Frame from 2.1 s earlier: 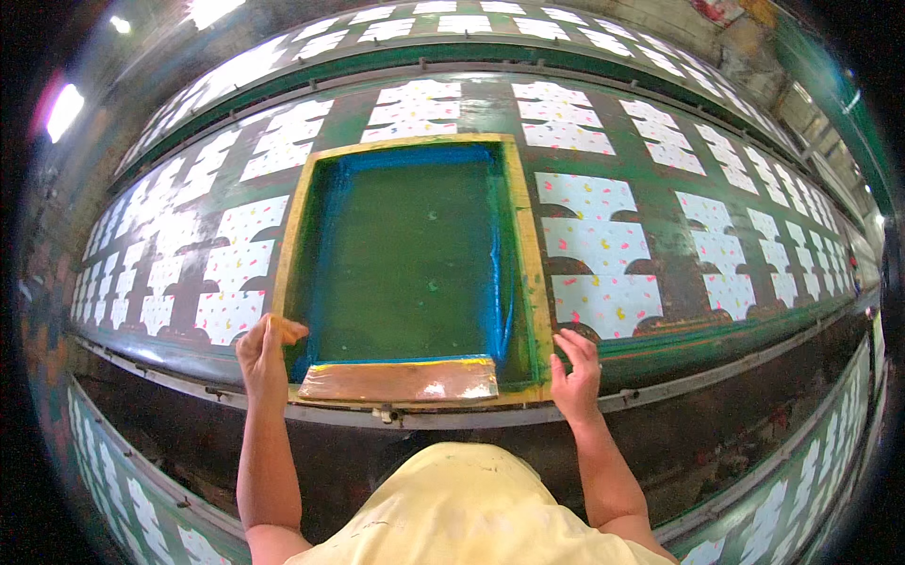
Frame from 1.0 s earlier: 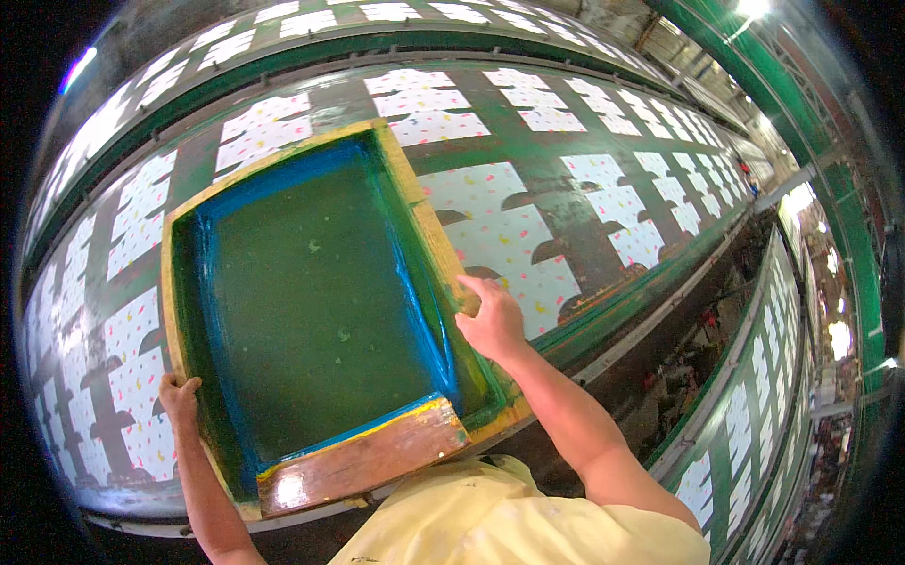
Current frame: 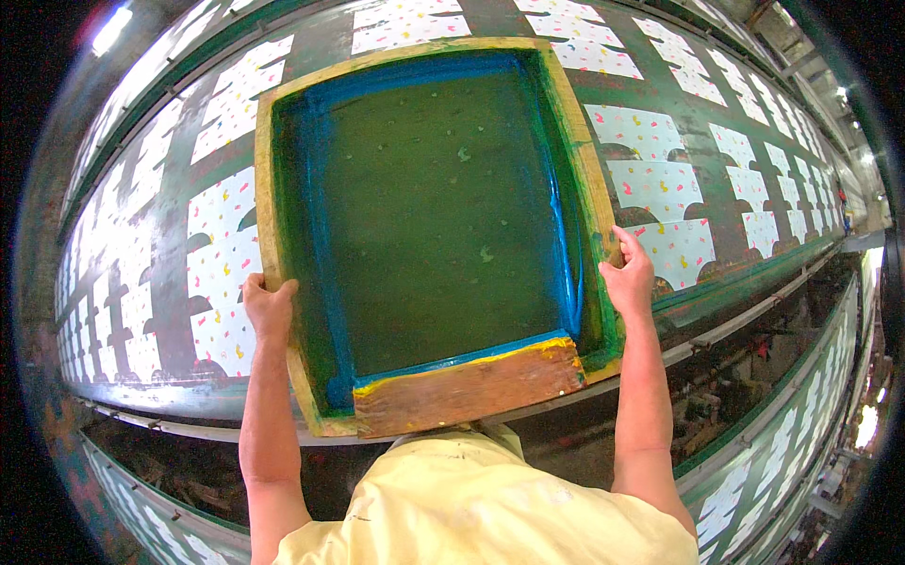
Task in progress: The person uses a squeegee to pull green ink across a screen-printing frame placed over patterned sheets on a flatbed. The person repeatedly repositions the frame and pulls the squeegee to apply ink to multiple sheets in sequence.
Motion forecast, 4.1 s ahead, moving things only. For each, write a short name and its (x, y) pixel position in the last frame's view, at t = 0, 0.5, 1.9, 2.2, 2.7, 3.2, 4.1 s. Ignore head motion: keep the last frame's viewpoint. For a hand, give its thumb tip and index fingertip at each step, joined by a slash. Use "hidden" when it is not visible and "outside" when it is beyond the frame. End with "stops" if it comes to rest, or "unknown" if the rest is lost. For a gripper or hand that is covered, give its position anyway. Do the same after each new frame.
wooden screen-printing frame: (436, 226) (440, 230) (425, 244) (420, 239) (422, 227) (424, 222) (433, 238)
wooden squeegee: (470, 388) (468, 389) (462, 354) (443, 257) (424, 112) (423, 86) (474, 350)
left hand: (290, 283)/(272, 284) (295, 292)/(278, 282) (305, 282)/(282, 269) (301, 287)/(282, 275) (298, 298)/(277, 289) (297, 304)/(276, 294) (304, 279)/(283, 276)
right hand: (603, 265)/(611, 230) (596, 267)/(609, 232) (484, 359)/(457, 344) (460, 259)/(437, 246) (433, 112)/(419, 108) (431, 87)/(414, 82) (483, 354)/(466, 347)

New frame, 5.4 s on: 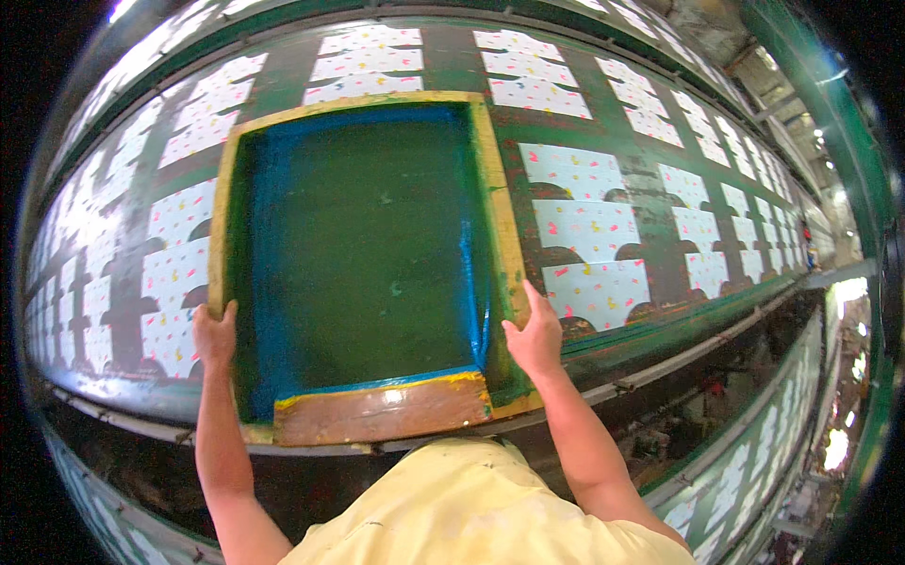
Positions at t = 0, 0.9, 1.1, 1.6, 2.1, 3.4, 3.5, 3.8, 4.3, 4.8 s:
wooden screen-printing frame: (365, 261) (469, 238) (533, 241) (577, 236) (558, 247) (575, 243) (576, 242) (569, 234) (560, 231) (571, 245)
wooden squeegee: (382, 410) (505, 391) (568, 380) (615, 363) (625, 360) (606, 288) (601, 267) (577, 166) (563, 124) (576, 186)
left hand: (230, 302)/(213, 312) (294, 292)/(279, 293) (370, 295)/(349, 296) (445, 288)/(424, 292) (451, 288)/(430, 293) (471, 281)/(446, 267) (470, 278)/(447, 267) (460, 283)/(444, 277) (457, 290)/(444, 284) (460, 279)/(444, 271)
right hand: (507, 323)/(529, 281) (602, 293)/(614, 262) (642, 299)/(650, 272) (667, 292)/(674, 268) (651, 352)/(654, 326) (606, 294)/(592, 283) (602, 272)/(587, 262) (581, 168)/(563, 160) (567, 124)/(549, 116) (583, 189)/(569, 182)

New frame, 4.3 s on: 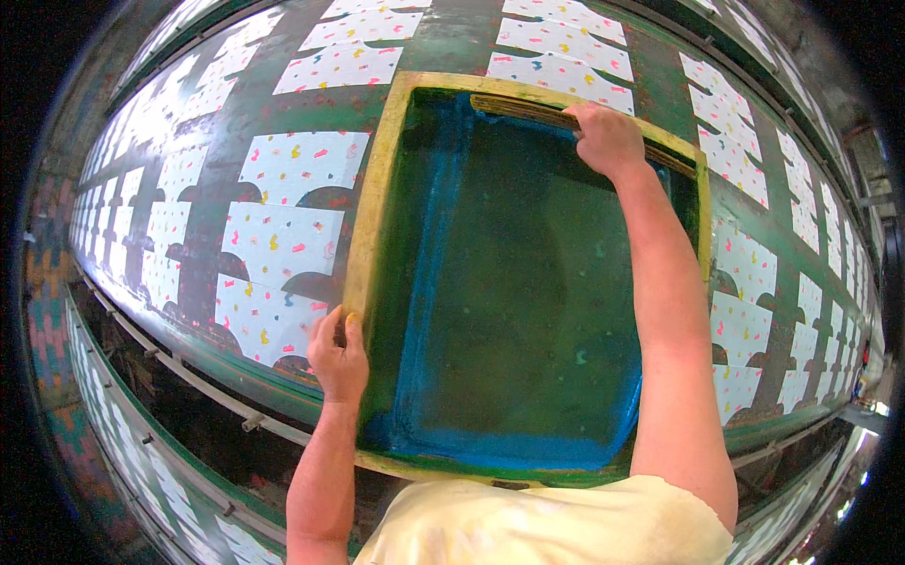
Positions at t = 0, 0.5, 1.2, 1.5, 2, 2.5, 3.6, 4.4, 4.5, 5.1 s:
wooden screen-printing frame: (523, 280) (528, 304) (536, 314) (542, 291) (528, 276) (546, 303) (713, 327) (703, 324) (705, 324) (722, 339)
wooden squeegee: (587, 129) (571, 224) (519, 435) (509, 445) (504, 448) (503, 453) (672, 455) (701, 453) (701, 453) (709, 441)
left hand: (351, 319)/(341, 307) (357, 308)/(344, 294) (381, 298)/(355, 283) (374, 289)/(347, 283) (359, 285)/(332, 293) (360, 296)/(335, 296) (571, 340)/(549, 334) (620, 350)/(600, 343) (619, 351)/(599, 338) (632, 352)/(618, 315)
right hand: (587, 131)/(567, 114) (571, 232)/(558, 215) (505, 454)/(498, 435) (480, 478)/(491, 451) (644, 428)/(666, 411) (653, 392)/(683, 364) (754, 393)/(769, 373) (751, 422)/(768, 405) (726, 457)/(736, 440) (716, 450)/(710, 437)

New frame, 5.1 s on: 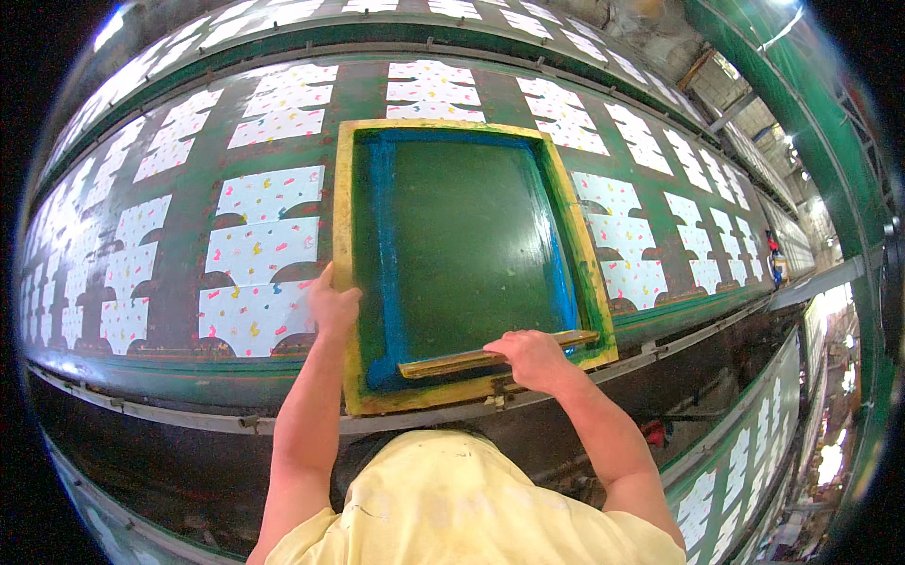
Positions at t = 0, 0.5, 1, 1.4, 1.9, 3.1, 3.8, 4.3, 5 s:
wooden screen-printing frame: (464, 254) (461, 251) (459, 247) (453, 243) (459, 254) (466, 248) (470, 245) (494, 236) (610, 240)
wooden squeegee: (498, 355) (488, 330) (470, 180) (466, 137) (469, 189) (496, 365) (479, 373) (497, 367) (623, 341)
left hand: (355, 291)/(333, 264) (355, 293)/(333, 268) (346, 289)/(324, 277) (343, 296)/(322, 284) (342, 288)/(321, 279) (338, 269)/(313, 281) (336, 284)/(313, 287) (337, 283)/(315, 280) (523, 272)/(507, 272)
right hand: (511, 361)/(491, 348) (501, 335)/(481, 320) (475, 182)/(460, 175) (470, 141)/(456, 134) (475, 192)/(466, 188) (513, 388)/(512, 361) (574, 297)/(588, 269) (601, 283)/(610, 256) (672, 284)/(676, 265)

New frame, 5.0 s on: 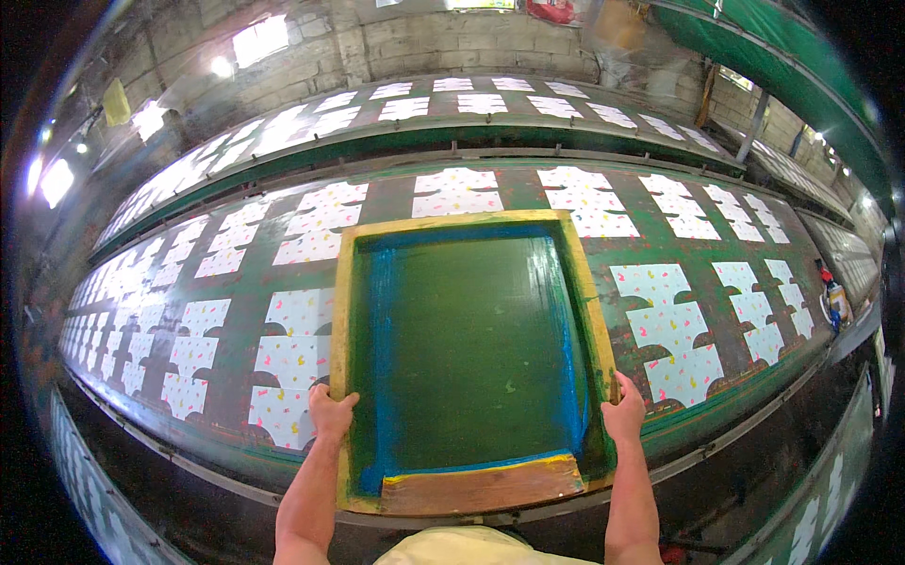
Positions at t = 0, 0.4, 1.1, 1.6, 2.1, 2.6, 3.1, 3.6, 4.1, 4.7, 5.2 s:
wooden screen-printing frame: (472, 359) (493, 354) (483, 362) (475, 366) (473, 364) (462, 358) (464, 364) (477, 376) (486, 366) (485, 367) (496, 370)
wooden squeegee: (482, 487) (501, 483) (509, 465) (520, 473) (507, 388) (490, 253) (492, 278) (518, 414) (507, 473) (497, 483) (501, 494)
left hand: (354, 397)/(335, 396) (372, 398)/(349, 395) (383, 406)/(362, 383) (392, 403)/(373, 380) (386, 408)/(365, 389) (381, 404)/(359, 389) (382, 402)/(361, 388) (387, 394)/(367, 381) (382, 390)/(366, 388) (367, 389)/(345, 397) (369, 409)/(347, 406)
right hand: (606, 404)/(617, 374) (620, 401)/(631, 373) (533, 477)/(514, 464) (530, 481)/(509, 469) (510, 395)/(488, 384) (493, 255)/(475, 248) (497, 280)/(485, 274) (522, 424)/(501, 415) (495, 506)/(491, 475) (618, 428)/(628, 402) (622, 414)/(630, 383)

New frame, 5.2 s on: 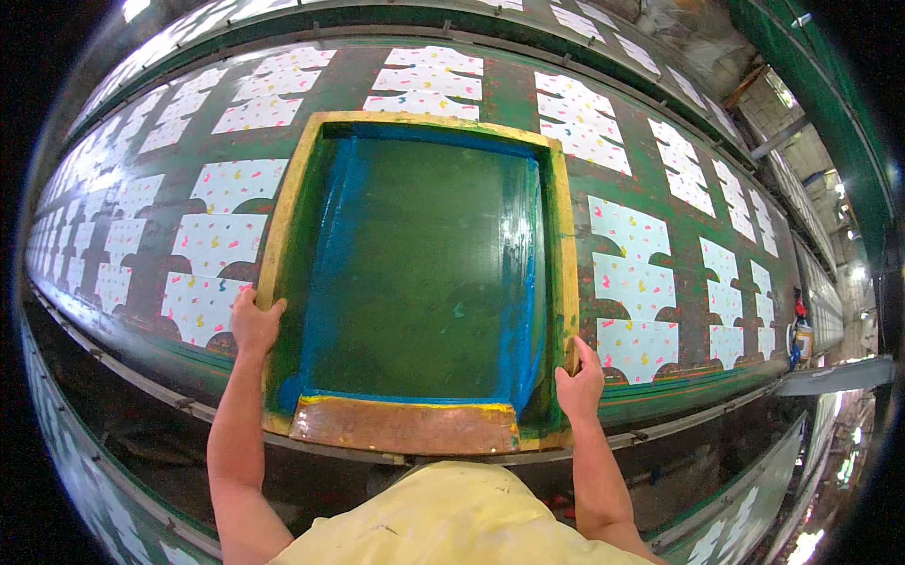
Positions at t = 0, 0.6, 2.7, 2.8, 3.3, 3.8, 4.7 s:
wooden screen-printing frame: (424, 280) (494, 271) (620, 306) (624, 308) (621, 306) (610, 298) (606, 293)
wooden squeegee: (406, 427) (465, 419) (631, 408) (631, 409) (627, 404) (634, 259) (634, 213)
left hand: (280, 303)/(257, 297) (312, 294)/(295, 290) (514, 337)/(501, 302) (517, 338)/(501, 301) (520, 344)/(501, 305) (513, 348)/(491, 321) (512, 344)/(498, 325)
right hand: (558, 369)/(577, 336) (616, 355)/(626, 328) (644, 417)/(632, 403) (640, 420)/(631, 405) (637, 412)/(631, 398) (635, 265)/(626, 255) (633, 216)/(622, 209)

